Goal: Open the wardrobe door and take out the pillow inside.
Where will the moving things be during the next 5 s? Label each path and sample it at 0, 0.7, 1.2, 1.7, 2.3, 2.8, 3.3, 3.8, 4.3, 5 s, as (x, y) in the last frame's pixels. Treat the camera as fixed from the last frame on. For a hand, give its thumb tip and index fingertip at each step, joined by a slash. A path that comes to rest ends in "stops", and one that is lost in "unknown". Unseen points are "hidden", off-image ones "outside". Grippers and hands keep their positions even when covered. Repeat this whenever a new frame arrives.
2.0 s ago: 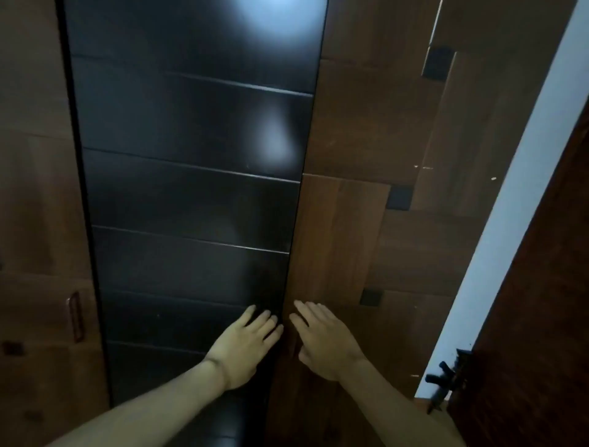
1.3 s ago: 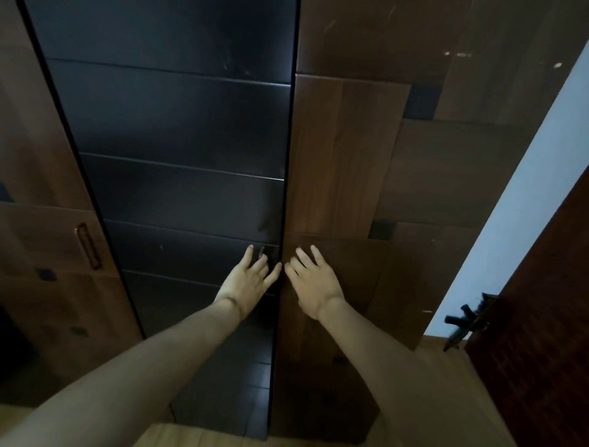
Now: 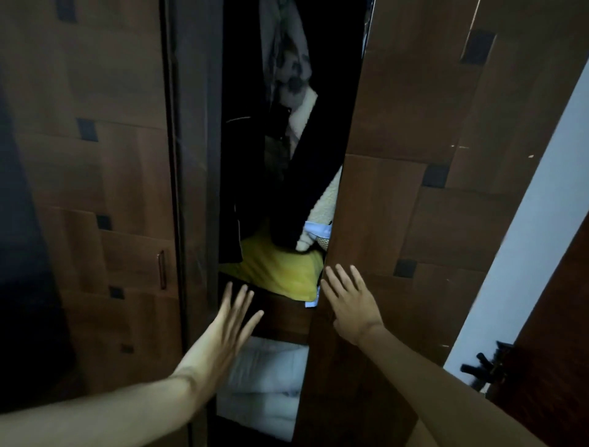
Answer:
black wardrobe door: hidden (88, 209) (143, 208) hidden hidden hidden hidden hidden hidden hidden
brown wooden wardrobe door: (419, 217) (419, 210) (450, 219) (567, 247) outside outside outside outside outside hidden
beige woven pillow with blue trim: (318, 242) (318, 242) (318, 242) (318, 242) (318, 242) (429, 259) (388, 218) (371, 212) (379, 247) hidden

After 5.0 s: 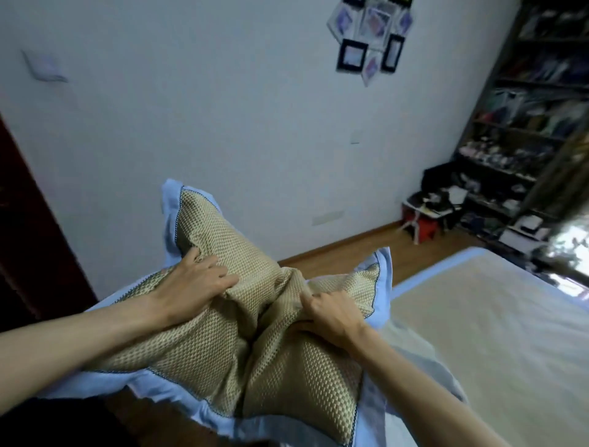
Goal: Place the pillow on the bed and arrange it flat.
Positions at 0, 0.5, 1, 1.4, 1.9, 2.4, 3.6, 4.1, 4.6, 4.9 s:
beige woven pillow with blue trim: (253, 332) (466, 409) outside hidden hidden hidden hidden hidden hidden hidden
left hand: (215, 290)/(229, 285) (414, 326)/(421, 330) outside outside outside unknown
right hand: (286, 327)/(305, 297) outside unknown

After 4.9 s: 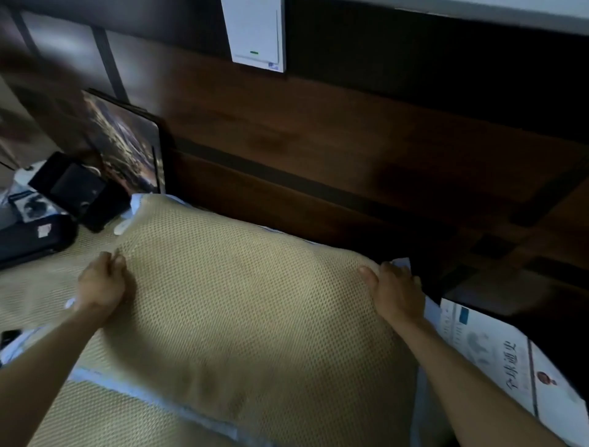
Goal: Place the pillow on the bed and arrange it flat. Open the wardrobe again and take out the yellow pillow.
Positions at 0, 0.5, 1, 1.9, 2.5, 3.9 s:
beige woven pillow with blue trim: (244, 318) (251, 309) (252, 308) (268, 348) stops
left hand: (118, 257)/(116, 268) (296, 242)/(297, 217) (162, 245)/(148, 233) outside unknown
right hand: (366, 263)/(377, 282) (292, 269)/(304, 238) (372, 283)/(401, 266) outside unknown

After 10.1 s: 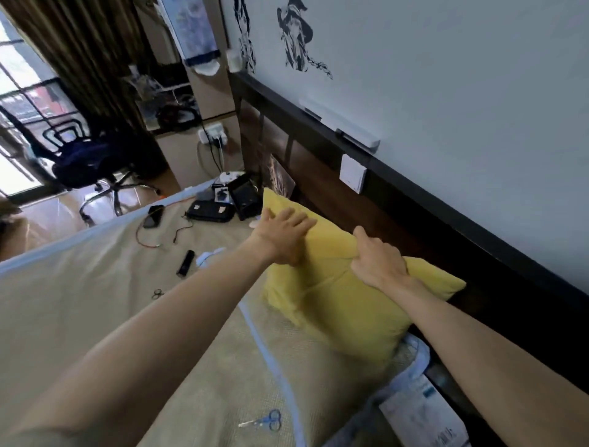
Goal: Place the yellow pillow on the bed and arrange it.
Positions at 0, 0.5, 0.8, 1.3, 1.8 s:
yellow pillow: (341, 281) (346, 258) (346, 250) (351, 233) (352, 238)
left hand: (304, 255)/(315, 214) (315, 200)/(330, 185) (309, 220)/(330, 192) (304, 250)/(315, 223) (314, 249)/(321, 224)
right hand: (359, 256)/(356, 241) (373, 223)/(373, 212) (384, 249)/(392, 219) (382, 226)/(396, 226) (398, 244)/(405, 221)

